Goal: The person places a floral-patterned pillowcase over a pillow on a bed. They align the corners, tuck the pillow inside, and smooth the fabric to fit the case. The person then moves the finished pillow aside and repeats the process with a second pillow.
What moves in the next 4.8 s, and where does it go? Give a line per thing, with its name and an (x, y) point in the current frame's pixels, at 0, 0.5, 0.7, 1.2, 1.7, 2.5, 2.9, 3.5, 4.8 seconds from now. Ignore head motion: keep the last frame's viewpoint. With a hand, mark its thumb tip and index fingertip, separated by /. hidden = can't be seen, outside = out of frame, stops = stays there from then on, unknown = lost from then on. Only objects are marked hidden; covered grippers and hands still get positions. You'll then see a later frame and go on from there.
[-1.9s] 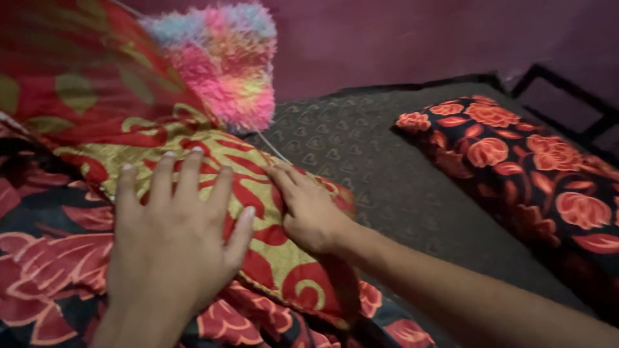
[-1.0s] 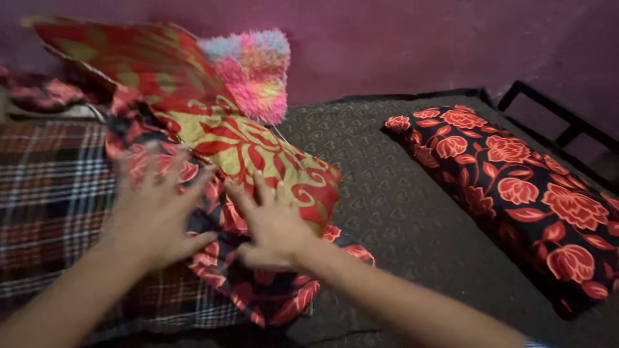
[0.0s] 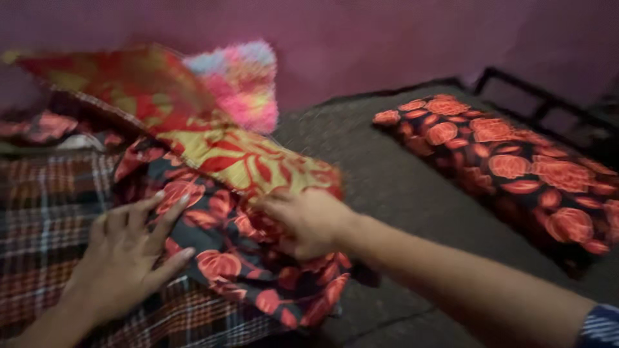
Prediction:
red and gold leaf-patterned pillow: (193, 130) (193, 130) (193, 130) (193, 130) (193, 130) (191, 124) (218, 150) (214, 144) (334, 271)
left hand: (184, 258)/(180, 200) (186, 271)/(195, 196) (172, 282)/(202, 221) (215, 269)/(234, 225) (213, 273)/(236, 221) (220, 263)/(247, 222) (229, 288)/(236, 251) (237, 307)/(232, 262) (321, 309)/(303, 291)
right hand: (277, 237)/(249, 202) (328, 214)/(326, 203) (344, 196)/(342, 189) (401, 231)/(392, 224) (305, 231)/(293, 209) (310, 223)/(300, 208) (295, 277)/(303, 247) (271, 204)/(277, 180) (367, 250)/(378, 229)

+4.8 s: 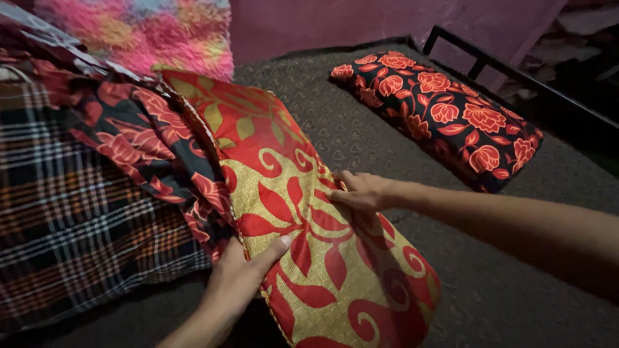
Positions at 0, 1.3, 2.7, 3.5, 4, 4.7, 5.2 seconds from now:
red and gold leaf-patterned pillow: (295, 208) (282, 290) (315, 343) (303, 286) (302, 293) (319, 293) (313, 313)
black pillowcase with red flowers: (150, 145) (150, 145) (150, 145) (150, 145) (158, 151) (226, 174) (226, 174)
left hand: (284, 237)/(269, 230) (213, 300)/(204, 292) (274, 325)/(251, 298) (211, 248)/(230, 196) (187, 214)/(193, 208) (269, 245)/(257, 198) (267, 261)/(250, 208)
right hand: (325, 194)/(335, 178) (342, 270)/(337, 251) (376, 334)/(363, 323) (264, 271)/(256, 200) (266, 286)/(256, 217) (274, 274)/(276, 224) (279, 282)/(275, 233)

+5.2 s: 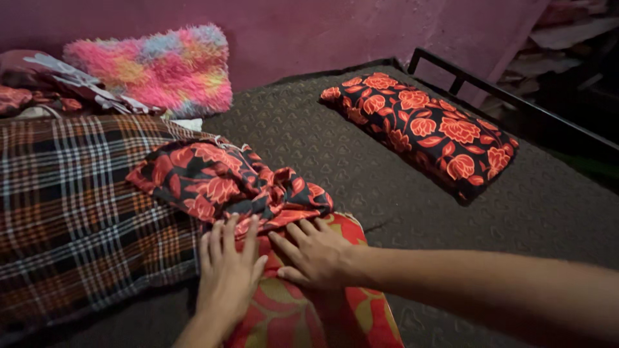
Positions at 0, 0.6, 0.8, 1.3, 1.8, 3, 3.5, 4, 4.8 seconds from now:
red and gold leaf-patterned pillow: (309, 302) (303, 305) (307, 314) (301, 251) stops
black pillowcase with red flowers: (230, 186) (230, 186) (230, 186) (230, 186) (239, 168) (194, 151) (177, 163) (267, 183) (249, 105)
left hand: (268, 258)/(252, 211) (255, 282)/(226, 249) (251, 287)/(221, 259) (220, 276)/(215, 211) (215, 216)/(223, 180) (203, 161)/(211, 148) (204, 164)/(211, 152) (186, 146)/(198, 128) (184, 154)/(161, 132)
right hand: (279, 276)/(275, 235) (336, 287)/(366, 251) (348, 290)/(361, 268) (284, 265)/(275, 216) (270, 224)/(271, 210) (325, 170)/(311, 152) (283, 246)/(265, 201) (360, 162)/(357, 147) (322, 108)/(344, 49)

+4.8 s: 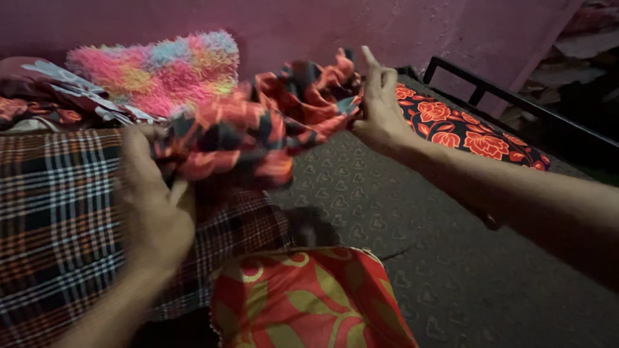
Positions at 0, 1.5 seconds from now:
black pillowcase with red flowers: (261, 126) (244, 204)
left hand: (188, 180)/(163, 157) (239, 281)/(232, 256)
right hand: (339, 127)/(365, 64) (237, 316)/(236, 277)

